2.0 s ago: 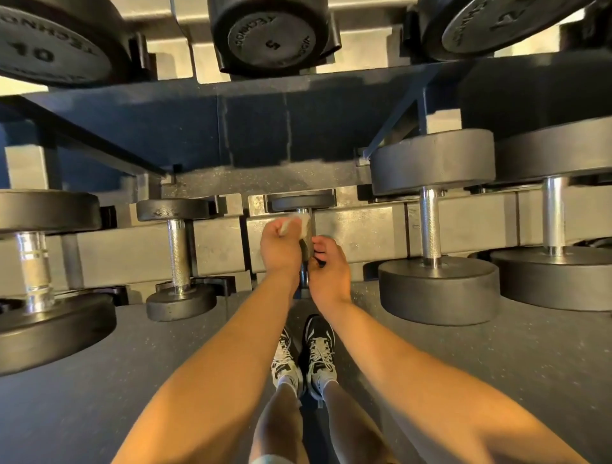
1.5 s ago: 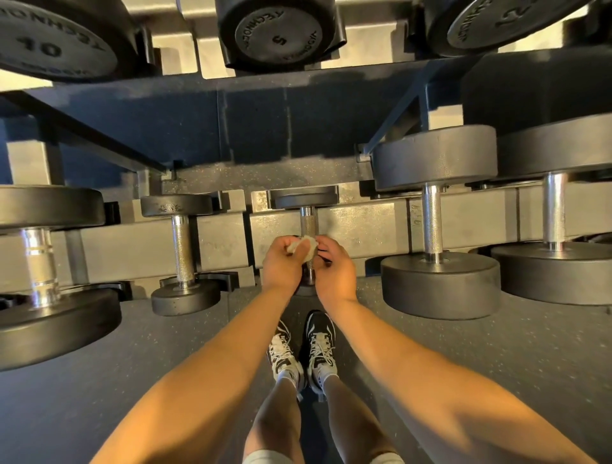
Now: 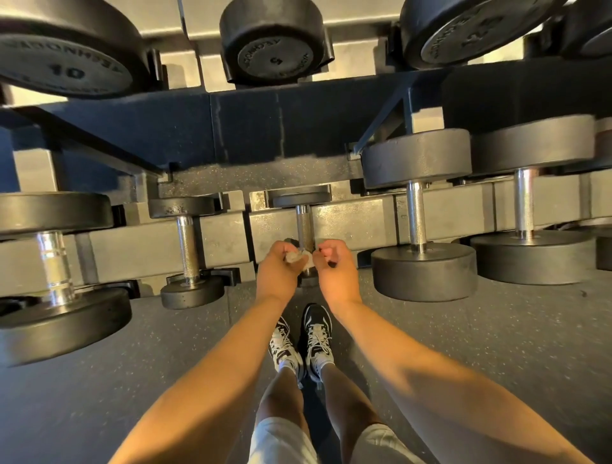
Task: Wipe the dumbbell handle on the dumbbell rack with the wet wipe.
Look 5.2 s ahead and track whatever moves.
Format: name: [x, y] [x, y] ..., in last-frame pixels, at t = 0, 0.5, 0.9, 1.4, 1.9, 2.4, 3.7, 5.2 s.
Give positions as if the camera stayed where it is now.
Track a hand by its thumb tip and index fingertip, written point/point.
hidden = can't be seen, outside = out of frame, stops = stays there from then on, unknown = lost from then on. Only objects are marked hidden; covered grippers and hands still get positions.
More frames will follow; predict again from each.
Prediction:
crumpled white wet wipe: [299, 257] [313, 222] [304, 221] [298, 214] [299, 215] [306, 258] [304, 212] [299, 229]
left hand: [305, 259]/[299, 255] [309, 249]/[298, 231] [306, 253]/[292, 231] [304, 255]/[292, 231] [299, 252]/[293, 232] [288, 253]/[296, 246] [289, 250]/[295, 245] [290, 230]/[295, 226]
right hand: [317, 255]/[318, 247] [321, 223]/[322, 215] [299, 215]/[302, 215] [298, 214]/[303, 216] [299, 216]/[305, 218] [301, 264]/[311, 260] [297, 210]/[306, 210] [293, 234]/[286, 229]

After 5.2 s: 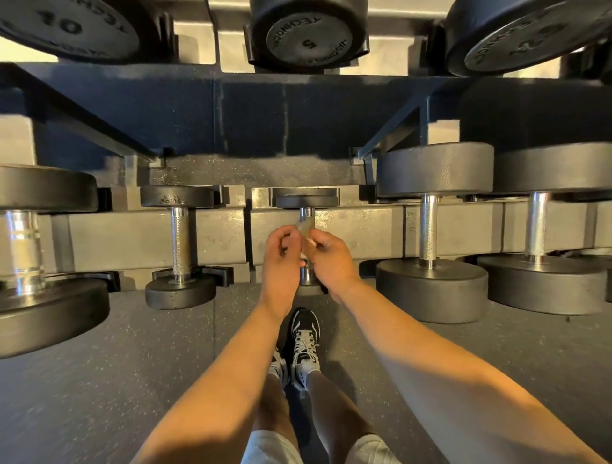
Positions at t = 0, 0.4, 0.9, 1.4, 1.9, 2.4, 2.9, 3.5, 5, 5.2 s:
crumpled white wet wipe: [305, 232] [304, 223] [294, 219] [300, 237] [302, 252] [309, 250] [301, 267] [270, 240] outside outside
left hand: [296, 233]/[301, 229] [308, 221]/[311, 211] [296, 221]/[292, 213] [295, 237]/[301, 234] [305, 255]/[308, 250] [308, 254]/[319, 241] [294, 270]/[300, 256] [259, 242]/[270, 198] outside outside
right hand: [299, 238]/[292, 232] [319, 237]/[310, 226] [316, 248]/[312, 225] [318, 251]/[313, 225] [319, 253]/[315, 227] [325, 261]/[319, 250] [319, 271]/[305, 261] [309, 253]/[303, 217] outside outside

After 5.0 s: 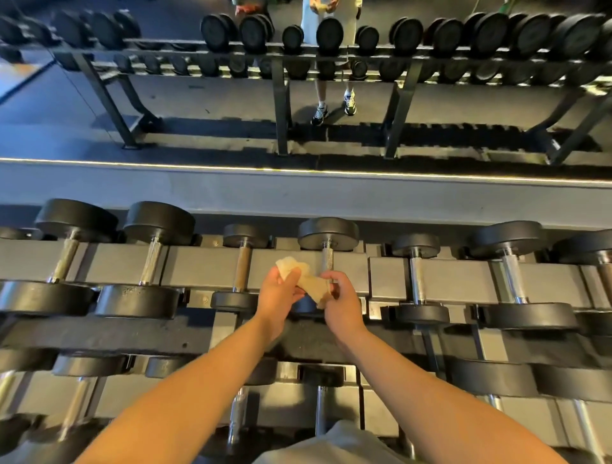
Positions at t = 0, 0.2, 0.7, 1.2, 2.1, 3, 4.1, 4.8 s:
crumpled white wet wipe: [304, 278] [303, 280] [305, 277] [316, 267] [327, 258] [329, 247] [326, 275] [326, 284]
left hand: [297, 271]/[299, 266] [295, 268]/[299, 269] [306, 273]/[299, 269] [315, 268]/[317, 263] [322, 257]/[328, 255] [326, 245]/[329, 243] [327, 278]/[334, 271] [327, 287]/[335, 281]
right hand: [322, 297]/[320, 275] [321, 288]/[319, 271] [327, 284]/[325, 272] [340, 270]/[334, 262] [338, 273]/[336, 267] [338, 273]/[338, 265] [340, 272]/[339, 264] [345, 273]/[339, 268]

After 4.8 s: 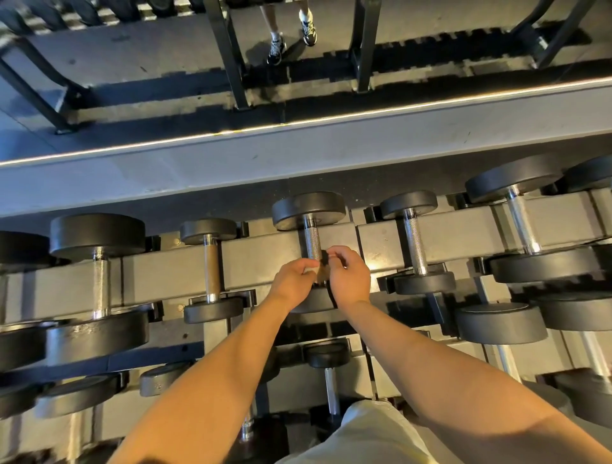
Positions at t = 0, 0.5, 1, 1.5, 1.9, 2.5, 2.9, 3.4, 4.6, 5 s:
crumpled white wet wipe: [313, 271] [305, 267] [333, 233] [316, 230] [315, 227] [314, 227] [316, 239] [313, 232] [306, 247] [311, 235]
left hand: [315, 274]/[323, 266] [309, 270]/[303, 257] [312, 248]/[314, 240] [302, 249]/[305, 238] [302, 250]/[304, 238] [301, 251]/[305, 238] [299, 251]/[308, 244] [298, 252]/[308, 246] [295, 251]/[311, 258] [295, 251]/[311, 251]
right hand: [333, 256]/[325, 251] [327, 265]/[323, 260] [341, 236]/[335, 226] [313, 231]/[313, 228] [315, 226]/[313, 227] [308, 224]/[309, 227] [307, 236]/[313, 241] [303, 233]/[314, 231] [311, 246]/[303, 239] [314, 236]/[310, 228]

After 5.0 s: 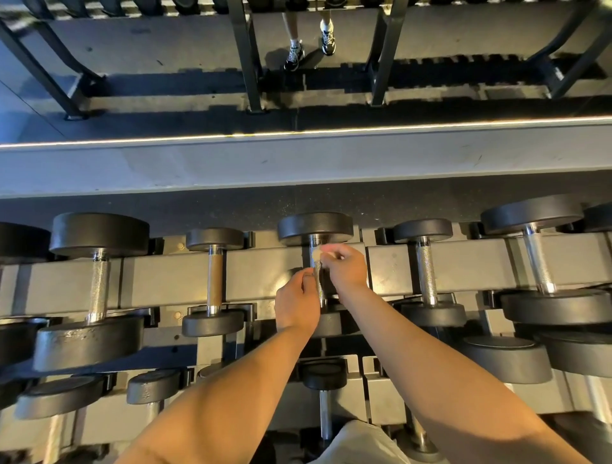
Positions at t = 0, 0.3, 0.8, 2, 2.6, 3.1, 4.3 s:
crumpled white wet wipe: [320, 255] [321, 250] [327, 262] [331, 290] [324, 283] [303, 255] [319, 280]
left hand: [304, 271]/[320, 272] [305, 271]/[319, 272] [305, 272]/[318, 275] [303, 295]/[309, 283] [308, 293]/[305, 275] [302, 266]/[305, 259] [320, 283]/[333, 276]
right hand: [324, 255]/[321, 247] [327, 251]/[324, 243] [322, 263]/[321, 260] [331, 291]/[329, 286] [323, 281]/[321, 279] [334, 271]/[326, 266] [338, 275]/[331, 265]

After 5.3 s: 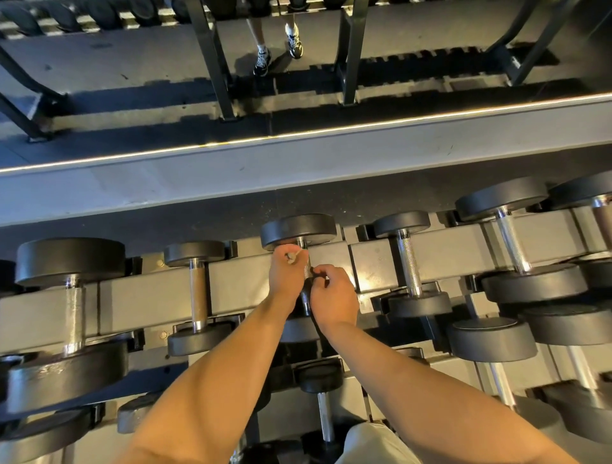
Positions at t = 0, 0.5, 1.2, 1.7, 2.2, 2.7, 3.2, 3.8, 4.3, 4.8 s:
crumpled white wet wipe: [296, 258] [298, 274] [302, 260] [306, 272] [298, 287] [312, 297] [304, 292] [310, 255] [309, 262] [309, 263]
left hand: [304, 253]/[308, 262] [307, 273]/[293, 268] [300, 259]/[305, 249] [304, 271]/[312, 263] [303, 287]/[309, 280] [314, 294]/[315, 290] [309, 291]/[311, 284] [298, 284]/[296, 268] stops
right hand: [321, 276]/[315, 268] [320, 276]/[315, 267] [322, 276]/[317, 268] [323, 276]/[316, 270] [323, 276]/[317, 268] [330, 289]/[318, 282] [310, 291]/[312, 286] [303, 257]/[306, 247] [312, 260]/[305, 256] [307, 263]/[307, 257]

